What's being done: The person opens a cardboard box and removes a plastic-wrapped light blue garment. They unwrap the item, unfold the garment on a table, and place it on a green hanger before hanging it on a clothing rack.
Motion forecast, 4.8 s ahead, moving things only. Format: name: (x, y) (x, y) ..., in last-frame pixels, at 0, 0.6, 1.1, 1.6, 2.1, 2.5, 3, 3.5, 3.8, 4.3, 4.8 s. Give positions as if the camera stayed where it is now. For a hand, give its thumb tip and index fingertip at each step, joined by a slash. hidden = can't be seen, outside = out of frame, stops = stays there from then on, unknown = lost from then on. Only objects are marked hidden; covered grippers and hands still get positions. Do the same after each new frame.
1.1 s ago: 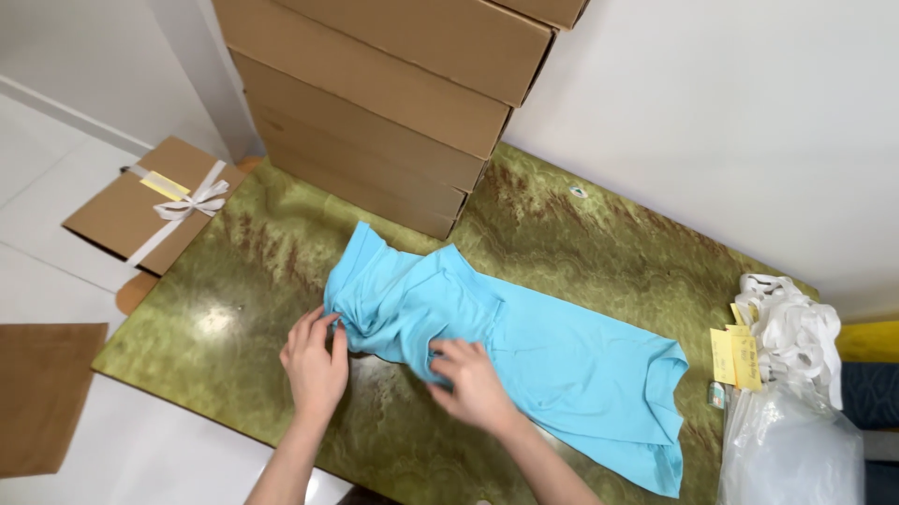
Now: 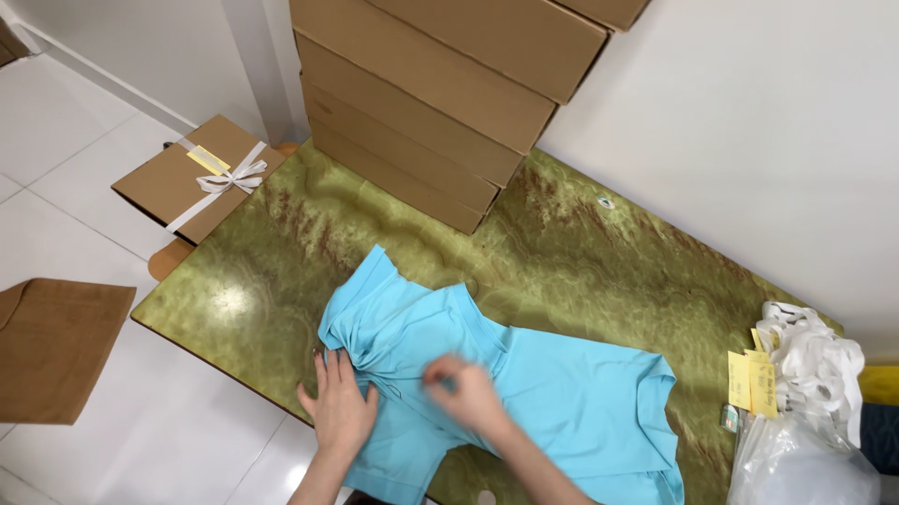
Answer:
light blue polo shirt: (485, 386) (473, 371) (474, 346) (480, 332) (480, 351) (500, 369) (514, 406) (501, 451) outside outside outside
left hand: (370, 385)/(343, 352) (371, 371)/(346, 347) (370, 368)/(348, 339) (349, 313)/(327, 314) (367, 301)/(342, 291) (381, 321)/(369, 307) (383, 359)/(377, 360) (375, 385)/(368, 383) (419, 460)/(411, 454) outside outside
right hand: (428, 384)/(421, 380) (452, 301)/(468, 297) (570, 204)/(573, 204) (477, 246)/(485, 230) (458, 274)/(468, 264) (506, 291)/(515, 289) (552, 367)/(561, 370) outside outside outside unknown

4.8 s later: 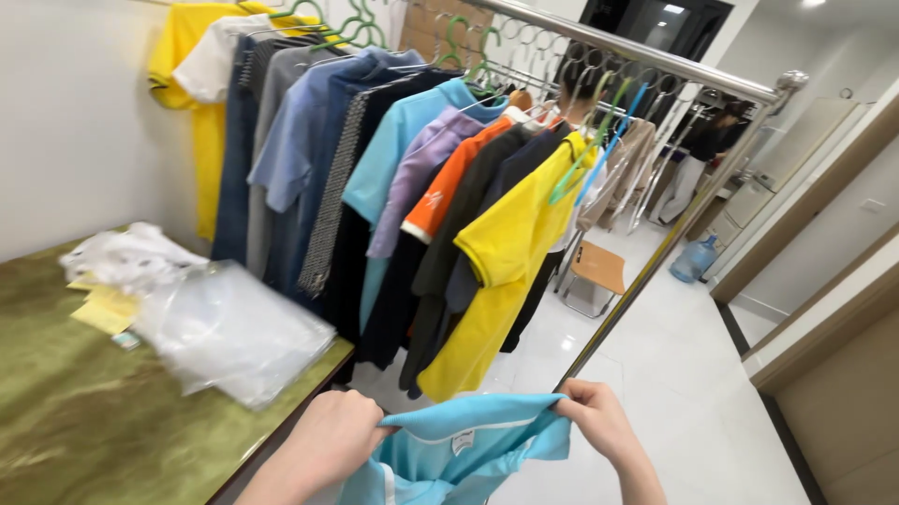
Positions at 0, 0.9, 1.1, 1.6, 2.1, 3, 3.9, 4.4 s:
light blue polo shirt: (457, 452) (470, 341) (461, 331) (467, 315) (463, 321) (426, 376) (425, 386) (447, 347)
green plastic hanger: (579, 161) (579, 161) (579, 161) (583, 159) (589, 179) (604, 397) (498, 371) (522, 350)
left hand: (398, 429)/(359, 441) (471, 303)/(472, 309) (467, 293)/(468, 300) (456, 284)/(452, 292) (465, 283)/(457, 293) (422, 309)/(416, 319) (468, 325)/(450, 334) (513, 330)/(488, 303)
right hand: (559, 408)/(570, 416) (567, 190)/(561, 186) (580, 133)/(590, 117) (590, 149)/(589, 145) (596, 160)/(595, 156) (638, 416)/(625, 417) (506, 377)/(508, 388) (531, 354)/(524, 359)

